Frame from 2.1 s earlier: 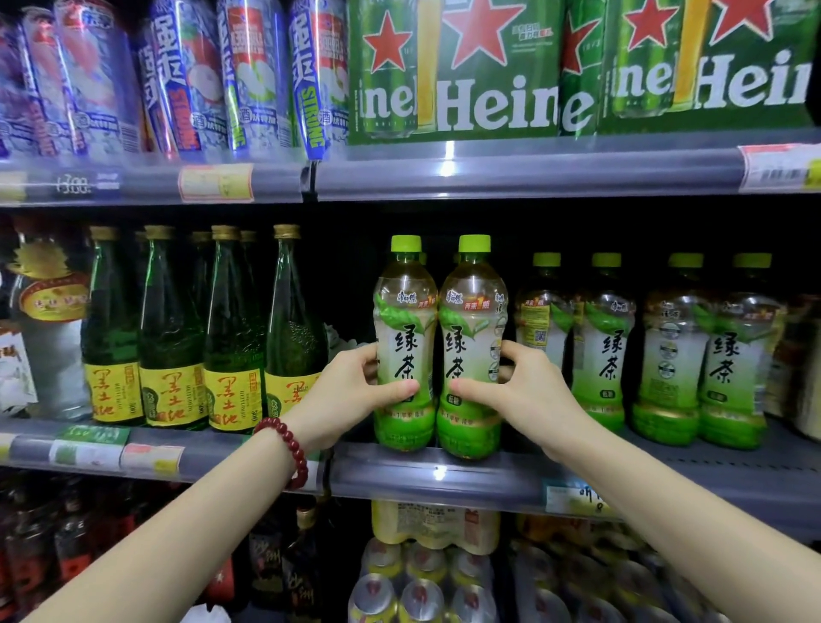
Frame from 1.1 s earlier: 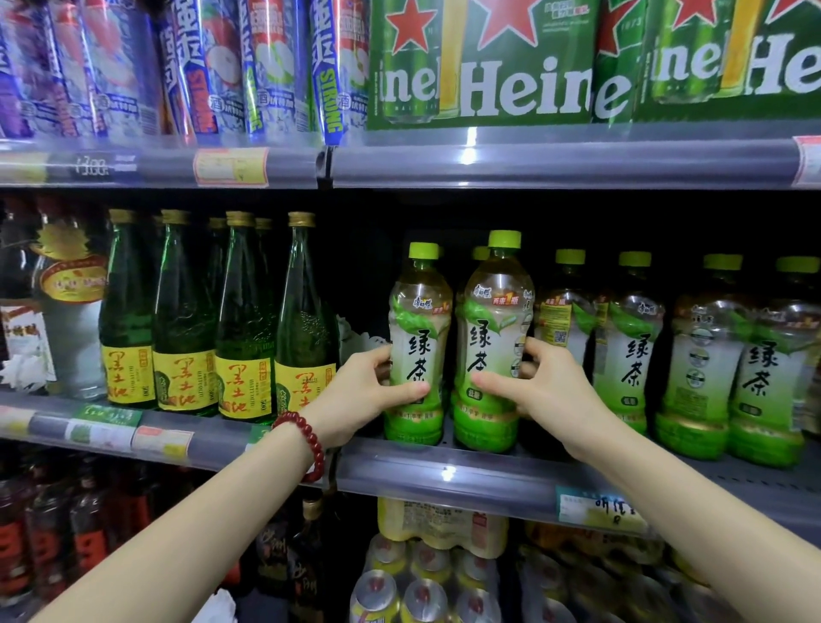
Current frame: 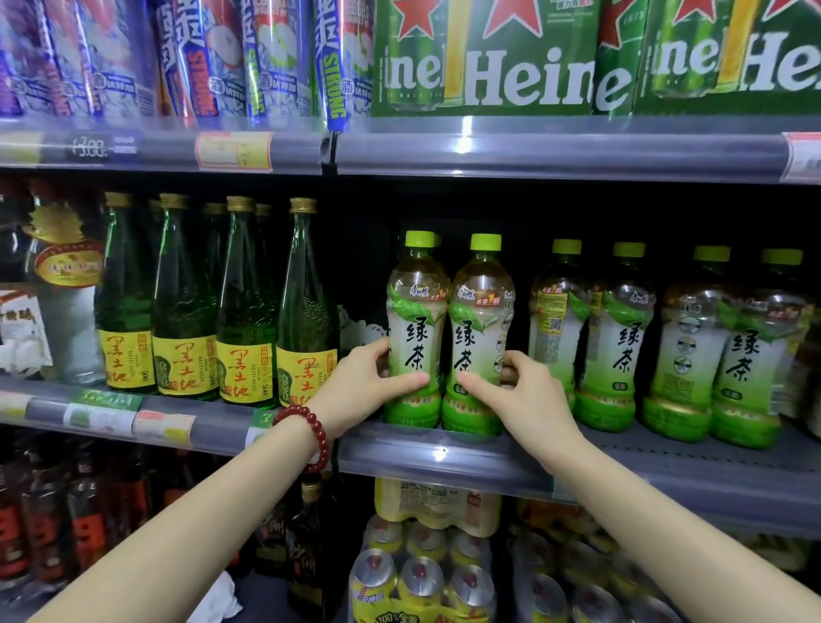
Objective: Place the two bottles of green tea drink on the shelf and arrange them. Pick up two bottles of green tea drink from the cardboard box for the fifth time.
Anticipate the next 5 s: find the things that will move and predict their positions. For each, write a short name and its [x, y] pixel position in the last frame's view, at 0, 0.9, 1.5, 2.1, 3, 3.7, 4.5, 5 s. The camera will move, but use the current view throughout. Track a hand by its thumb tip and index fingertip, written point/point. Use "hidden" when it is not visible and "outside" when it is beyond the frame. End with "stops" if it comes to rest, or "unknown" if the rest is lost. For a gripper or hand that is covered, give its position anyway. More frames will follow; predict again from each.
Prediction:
green tea bottle with green cap: hidden hidden outside outside outside outside outside [9, 616]
left hand: [431, 377]/[420, 349] [277, 441]/[269, 411] outside outside outside outside outside outside
right hand: [456, 372]/[488, 346] [290, 453]/[319, 410] outside outside outside outside outside [16, 443]/[68, 464]

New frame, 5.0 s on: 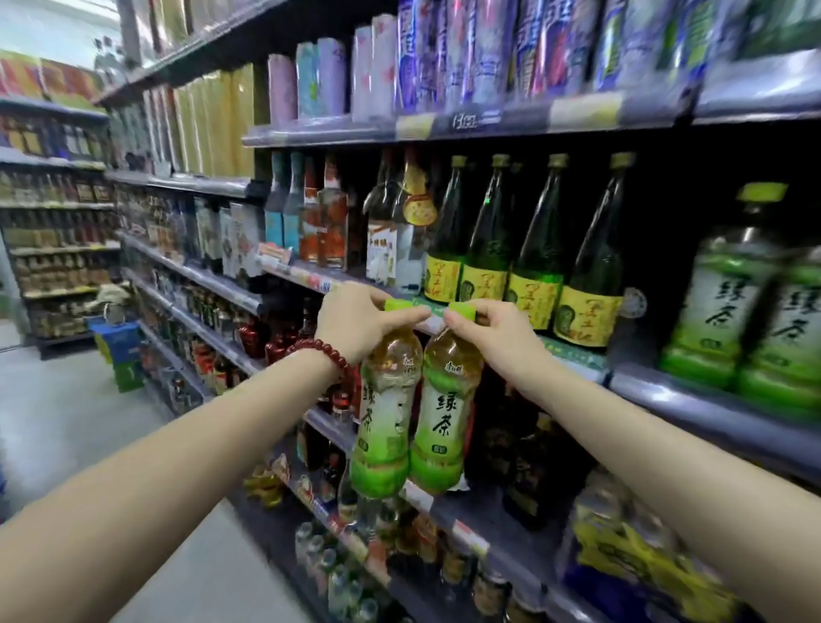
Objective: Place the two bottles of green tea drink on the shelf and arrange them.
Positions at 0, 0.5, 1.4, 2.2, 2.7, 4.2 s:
green tea bottle with green cap: [386, 401] [729, 382] outside outside outside outside
green tea bottle with green cap: [445, 398] outside outside outside outside outside
left hand: [429, 305]/[391, 326] [819, 242]/[714, 277] outside outside outside [764, 430]/[756, 405]
right hand: [440, 309]/[448, 332] outside/[813, 284] outside outside outside [813, 469]/outside

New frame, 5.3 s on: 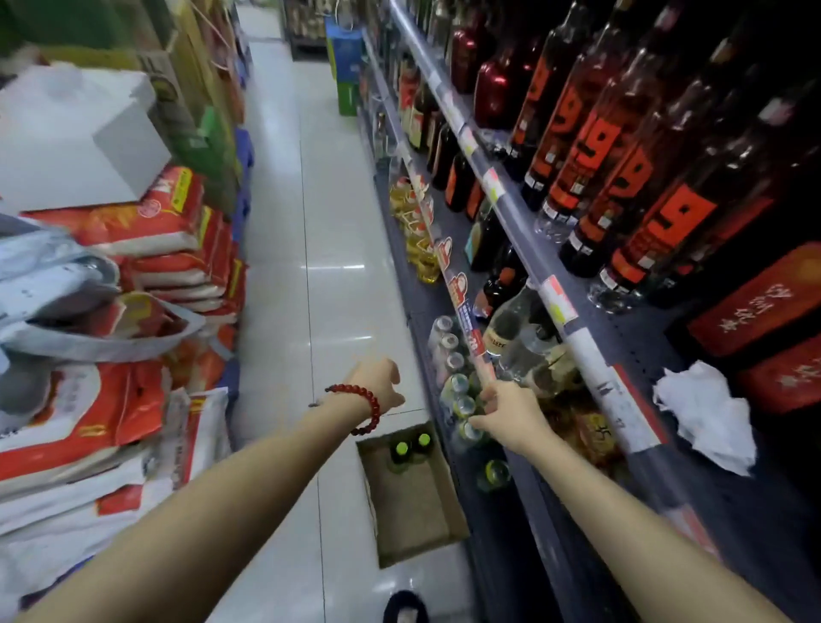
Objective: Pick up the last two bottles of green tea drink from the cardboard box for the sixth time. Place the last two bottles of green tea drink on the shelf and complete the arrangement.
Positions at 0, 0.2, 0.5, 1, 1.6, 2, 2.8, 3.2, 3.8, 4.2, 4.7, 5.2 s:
green tea bottle with green cap: [400, 456] [400, 456] [400, 456] [396, 461] [386, 457] [371, 427] hidden hidden hidden hidden hidden hidden
green tea bottle with green cap: [422, 447] [422, 447] [422, 447] [414, 451] [406, 455] [404, 424] hidden hidden hidden hidden hidden hidden
left hand: [406, 394]/[395, 377] [394, 433]/[392, 423] [390, 453]/[391, 449] [409, 456]/[408, 440] [400, 445]/[397, 437] [398, 403]/[394, 397] unknown
right hand: [466, 418]/[482, 396] [447, 447]/[459, 432] [426, 468]/[436, 453] [418, 445]/[423, 429] [412, 444]/[414, 435] [412, 401]/[415, 398] unknown

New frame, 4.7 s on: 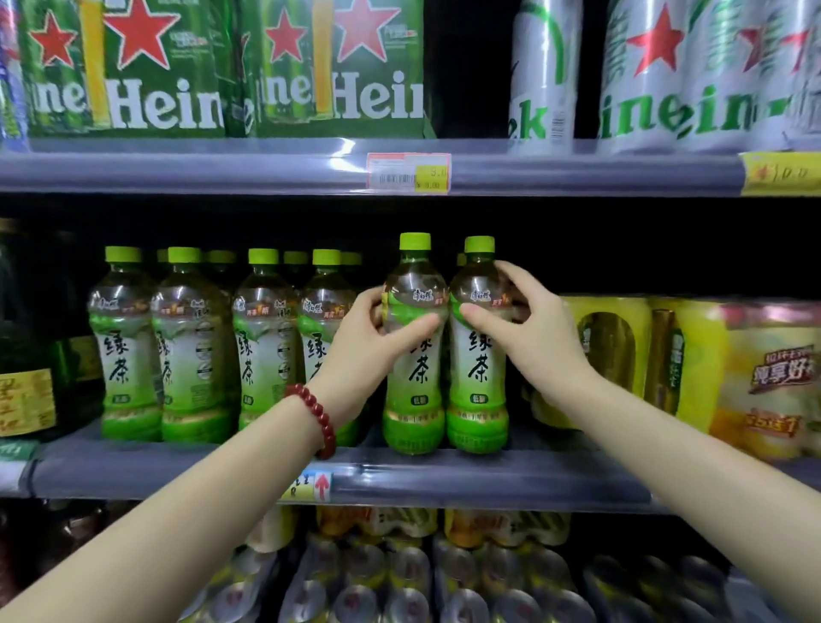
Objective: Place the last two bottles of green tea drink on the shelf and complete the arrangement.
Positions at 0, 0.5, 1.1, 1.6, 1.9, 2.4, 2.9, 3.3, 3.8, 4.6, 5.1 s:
left hand: [438, 322]/[401, 288] [433, 399]/[414, 354] [430, 408]/[414, 357] [436, 406]/[394, 358] [419, 408]/[407, 368] [408, 411]/[408, 372] [407, 412]/[385, 365] [394, 400]/[377, 367] [252, 412]/[254, 391] [275, 387]/[251, 355] [282, 401]/[263, 364]
right hand: [459, 306]/[483, 265] [460, 383]/[480, 344] [461, 400]/[476, 345] [451, 399]/[465, 353] [451, 399]/[464, 354] [454, 400]/[459, 362] [453, 402]/[460, 364] [452, 406]/[477, 389] [354, 430]/[387, 386] [302, 389]/[359, 357] [305, 385]/[365, 353]

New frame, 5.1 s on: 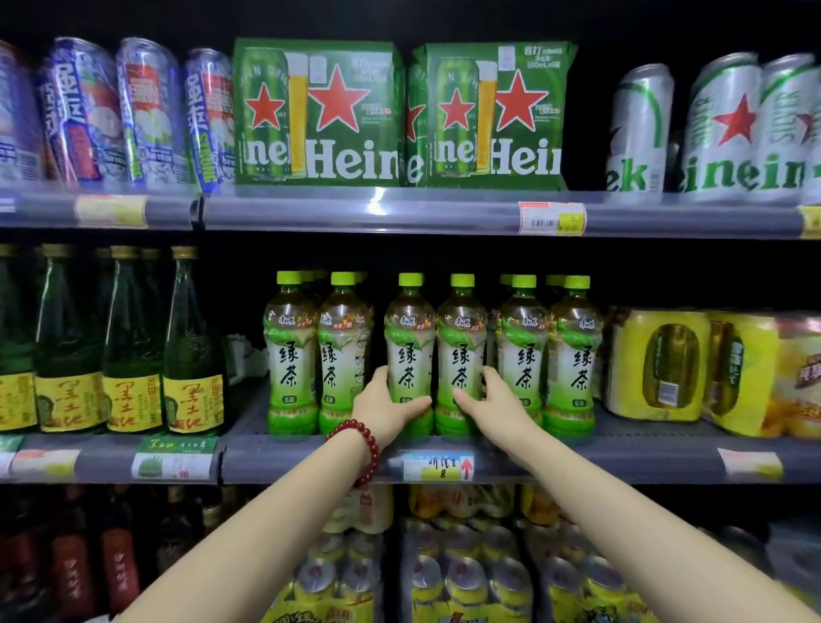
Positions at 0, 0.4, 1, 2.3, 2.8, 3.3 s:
left hand: [433, 399]/[397, 369] [432, 398]/[388, 363] [416, 402]/[386, 372] [288, 399]/[273, 363] [298, 403]/[296, 376] [304, 402]/[297, 375]
right hand: [449, 386]/[482, 359] [451, 387]/[484, 361] [463, 401]/[481, 387] [341, 394]/[358, 379] [325, 385]/[374, 351] [334, 388]/[374, 355]

